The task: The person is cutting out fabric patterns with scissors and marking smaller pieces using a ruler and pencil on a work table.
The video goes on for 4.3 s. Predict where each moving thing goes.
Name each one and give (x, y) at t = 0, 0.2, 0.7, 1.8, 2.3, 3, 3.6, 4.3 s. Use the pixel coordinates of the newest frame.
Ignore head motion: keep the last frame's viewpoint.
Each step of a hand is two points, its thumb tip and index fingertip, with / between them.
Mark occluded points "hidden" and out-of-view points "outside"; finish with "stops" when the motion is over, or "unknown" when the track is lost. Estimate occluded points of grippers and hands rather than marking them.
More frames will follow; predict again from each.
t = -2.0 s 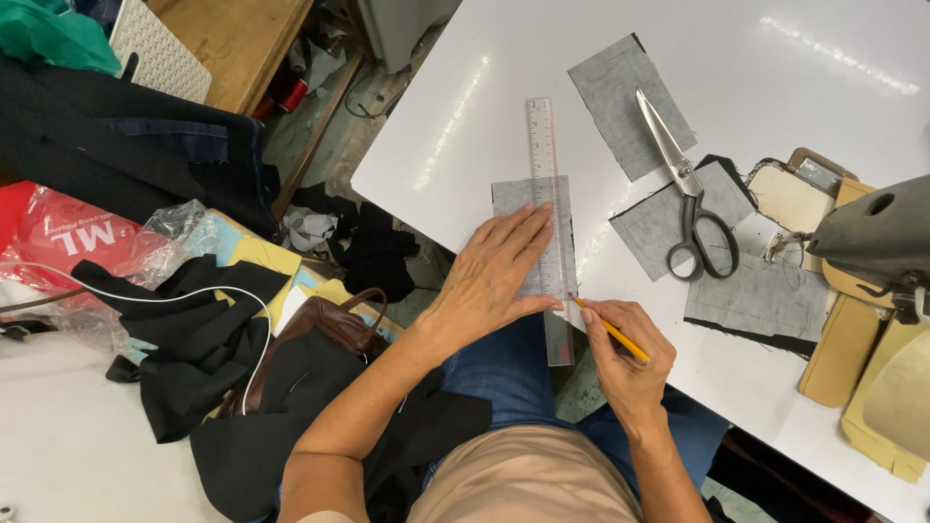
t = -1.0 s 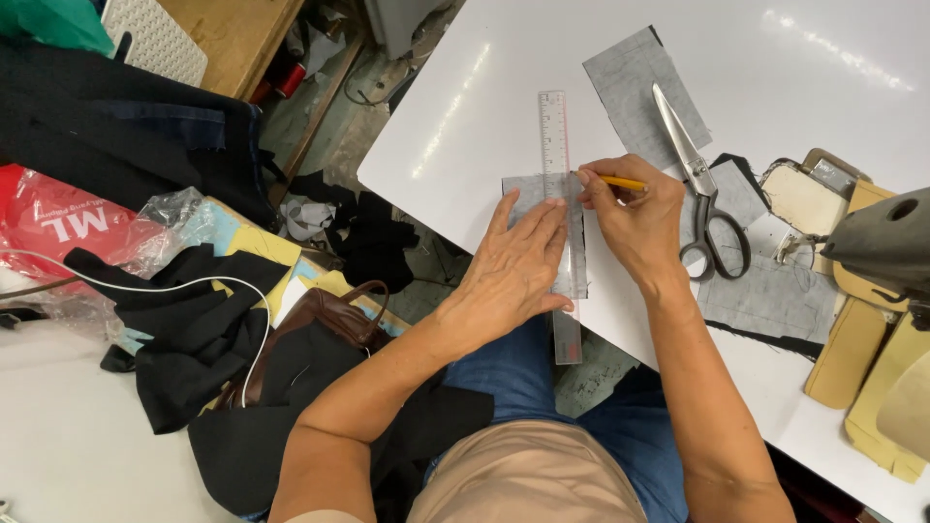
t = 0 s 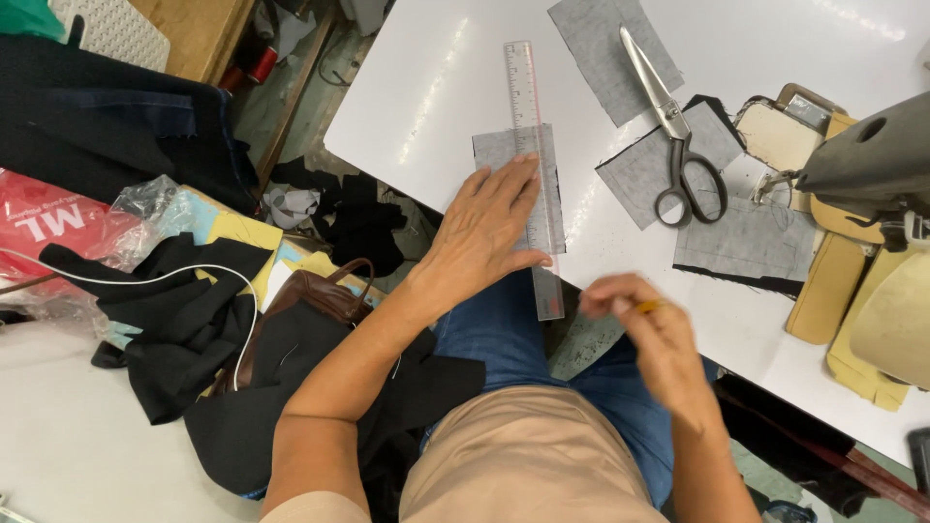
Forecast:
clear plastic ruler: (533, 182) (535, 184) (627, 176) (628, 170) (587, 185) (560, 190) stops
yellow pencil: (636, 307) (583, 334) (651, 332) (651, 328) (629, 333) (670, 350) (630, 300) (625, 300)
gray fabric rectangle: (519, 192) (519, 193) (475, 81) (463, 79) (470, 82) stops
gray fabric rectangle: (615, 52) (615, 52) (615, 52) (615, 52) (544, 211) stops
left hand: (552, 264)/(537, 181) (549, 266)/(538, 182) (495, 124)/(500, 70) (497, 147)/(501, 110) (536, 250)/(539, 201) (568, 277)/(560, 213) stops
right hand: (618, 301)/(584, 300) (561, 324)/(552, 331) (617, 312)/(603, 324) (625, 305)/(606, 314) (601, 315)/(583, 324) (664, 326)/(624, 322) (607, 280)/(607, 272) (603, 281)/(604, 277)

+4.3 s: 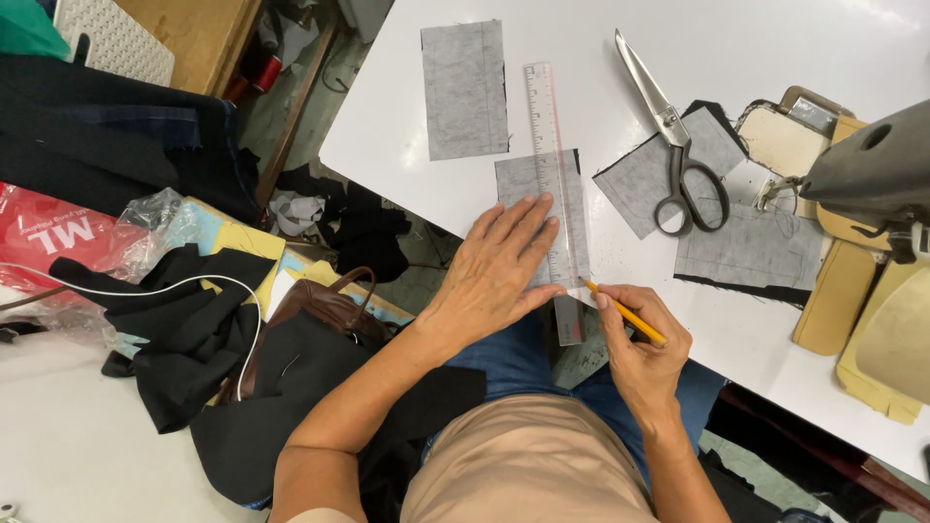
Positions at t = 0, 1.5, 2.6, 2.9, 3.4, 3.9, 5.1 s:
yellow pencil: (625, 312) (630, 313) (623, 318) (624, 315) (623, 313) (614, 219) (664, 351)
right hand: (602, 293)/(603, 289) (604, 291)/(604, 289) (599, 292)/(596, 289) (599, 292)/(595, 291) (597, 291)/(595, 288) (586, 205)/(582, 203) (633, 345)/(622, 370)

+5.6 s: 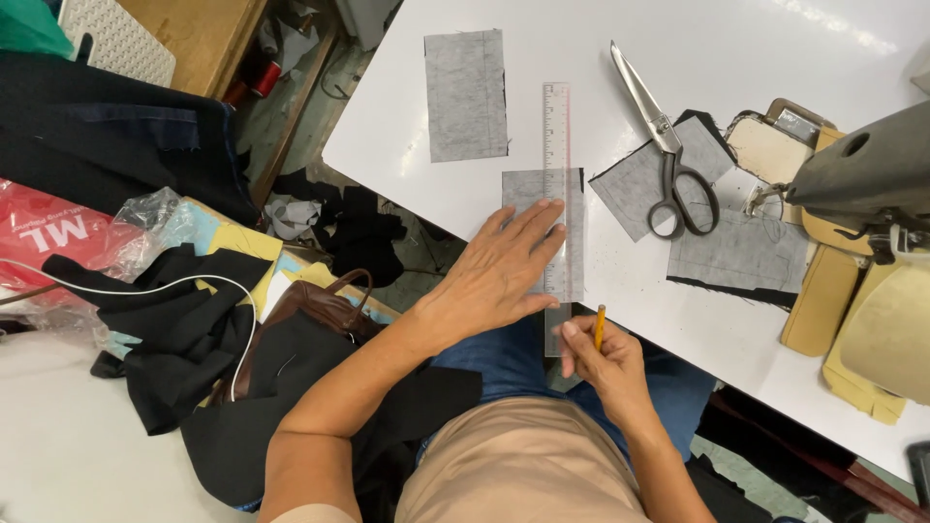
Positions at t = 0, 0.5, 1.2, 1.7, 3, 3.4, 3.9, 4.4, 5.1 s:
clear plastic ruler: (557, 219) (640, 215) (683, 64) (712, 48) (535, 239) (537, 237) (556, 235) stops
yellow pencil: (599, 333) (693, 350) (693, 195) (732, 133) (622, 347) (670, 367) (647, 302) (638, 295) (633, 290)
black-handled scissors: (666, 138) (666, 138) (668, 132) (691, 106) stops
gray fabric rectangle: (542, 235) (544, 150) (550, 99) stops
gray fabric piece with black corner: (660, 176) (660, 176) (657, 173) (634, 237) (533, 231) stops
left hand: (556, 305)/(562, 231) (547, 176)/(597, 148) (646, 285)/(645, 227) (625, 303)/(603, 285) (532, 254)/(529, 219) (558, 287)/(537, 217) (580, 292)/(558, 218) stops
right hand: (567, 326)/(558, 342) (662, 334)/(641, 342) (673, 176)/(660, 194) (708, 123)/(694, 140) (595, 338)/(583, 352) (673, 355)/(623, 345) (608, 279)/(610, 284) (597, 277)/(602, 276) (594, 269)/(598, 268)

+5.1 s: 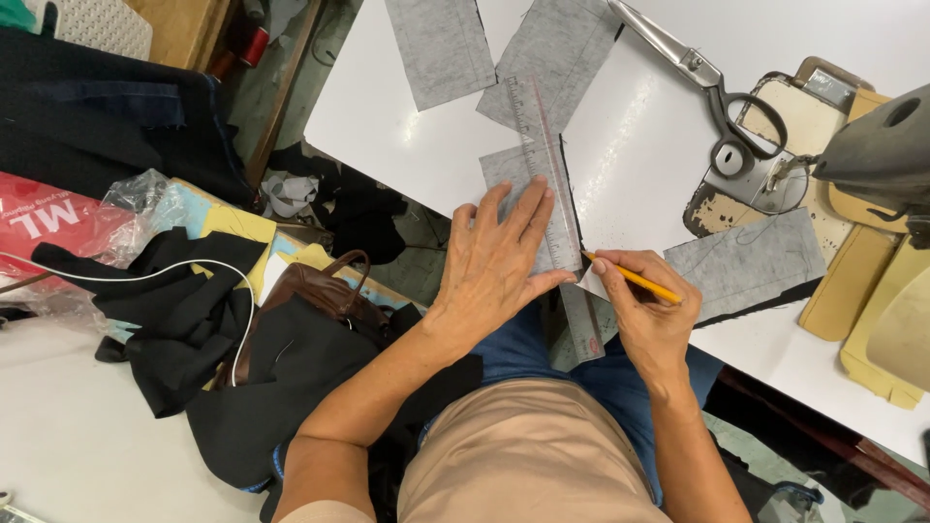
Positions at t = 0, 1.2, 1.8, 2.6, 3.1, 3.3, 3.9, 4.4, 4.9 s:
yellow pencil: (635, 278) (633, 268) (629, 271) (628, 272) (626, 261) (619, 191) (614, 162) (604, 170) (681, 296)
gray fabric piece with black corner: (533, 209) (527, 212) (525, 218) (521, 215) (516, 212) (513, 207) (510, 214) (518, 217) (528, 222)
right hand: (593, 255)/(598, 253) (593, 249)/(597, 244) (588, 247)/(590, 244) (588, 247)/(588, 245) (582, 241)/(583, 244) (569, 179)/(574, 180) (566, 157)/(568, 153) (576, 177)/(568, 175) (622, 299)/(622, 303)

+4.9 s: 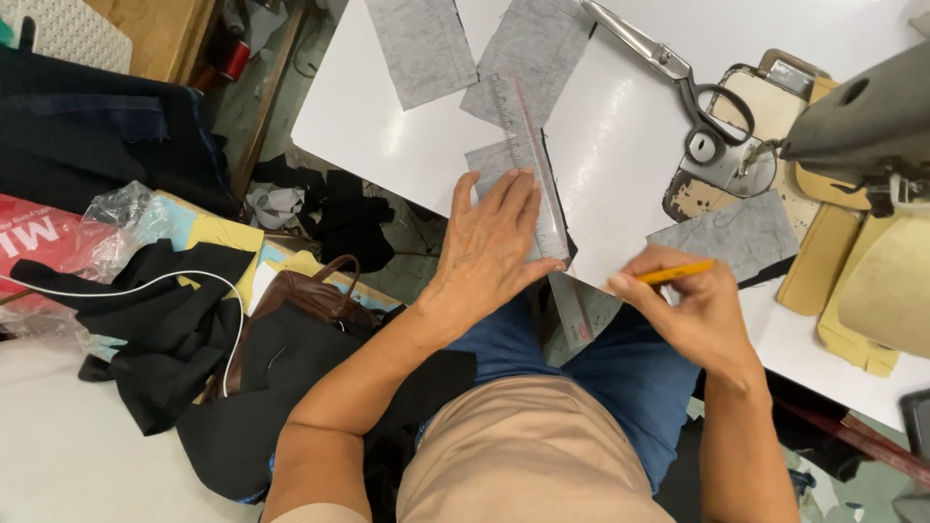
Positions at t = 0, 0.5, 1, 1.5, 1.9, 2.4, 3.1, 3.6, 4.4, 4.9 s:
clear plastic ruler: (542, 209) (543, 215) (605, 157) (604, 139) (604, 139) (604, 139) (604, 139) (625, 130) (633, 167) (618, 247)
yellow pencil: (667, 273) (621, 345) (676, 278) (680, 180) (722, 204) (769, 316) (781, 317) (617, 172) (621, 293) (635, 423)
gray fabric rectangle: (420, 41) (420, 41) (420, 41) (420, 41) (420, 41) (420, 41) (420, 41) outside (477, 11) (477, 11)
gray fabric piece with black corner: (519, 200) (518, 203) (514, 205) (500, 189) (515, 159) (580, 32) stops
gray fabric piece with black edge: (725, 243) (725, 243) (725, 243) (735, 246) (726, 252) (736, 252) (605, 280) (554, 12) (518, 190) (513, 199)
left hand: (568, 263)/(538, 191) (560, 267)/(536, 187) (515, 236)/(466, 166) (489, 219)/(460, 173) (497, 186)/(472, 149) (685, 262)/(682, 213) (592, 281)/(609, 257) (521, 53)/(520, 13) (516, 237)/(514, 203) (503, 228)/(505, 199)
right hand: (611, 280)/(611, 284) (584, 347)/(570, 350) (644, 274)/(635, 273) (669, 191)/(673, 214) (723, 221)/(720, 209) (772, 315)/(762, 306) (773, 315)/(774, 297) (624, 195)/(616, 155) (590, 314)/(625, 271) (644, 382)/(642, 367)

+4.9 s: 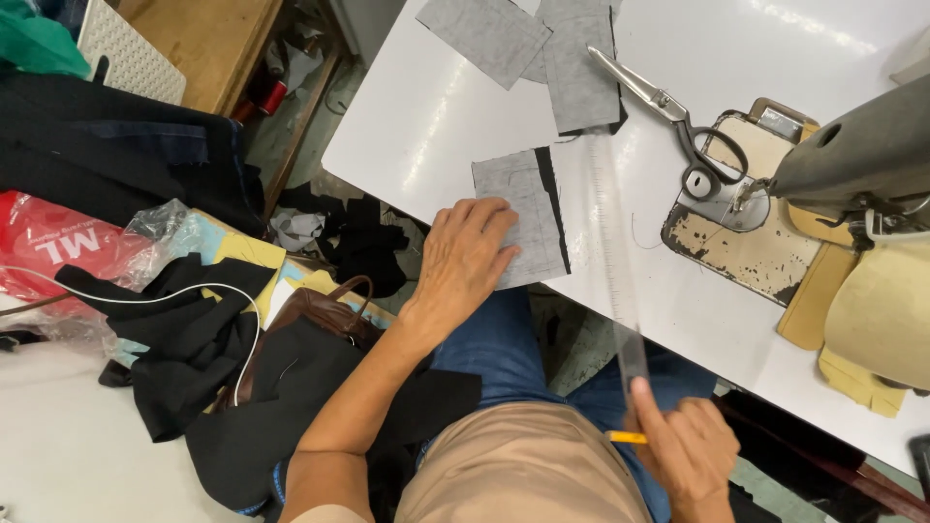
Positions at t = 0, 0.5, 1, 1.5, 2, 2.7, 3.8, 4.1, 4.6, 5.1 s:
clear plastic ruler: (616, 264) (526, 242) (539, 238) (541, 234) (541, 233) (539, 240) (535, 235) stops
yellow pencil: (631, 437) (552, 371) (668, 343) (612, 284) (607, 285) (604, 287) (600, 214) (583, 191) (582, 198) (601, 292)
left hand: (510, 246)/(513, 218) (540, 284)/(520, 207) stops
right hand: (641, 398)/(639, 381) (528, 381)/(555, 332) (648, 336)/(615, 309) (584, 266)/(588, 269) (579, 266)/(583, 268) (575, 269)/(579, 272) (578, 226)/(592, 192) (565, 203)/(580, 183) (567, 204)/(580, 189) (584, 297)/(592, 287)

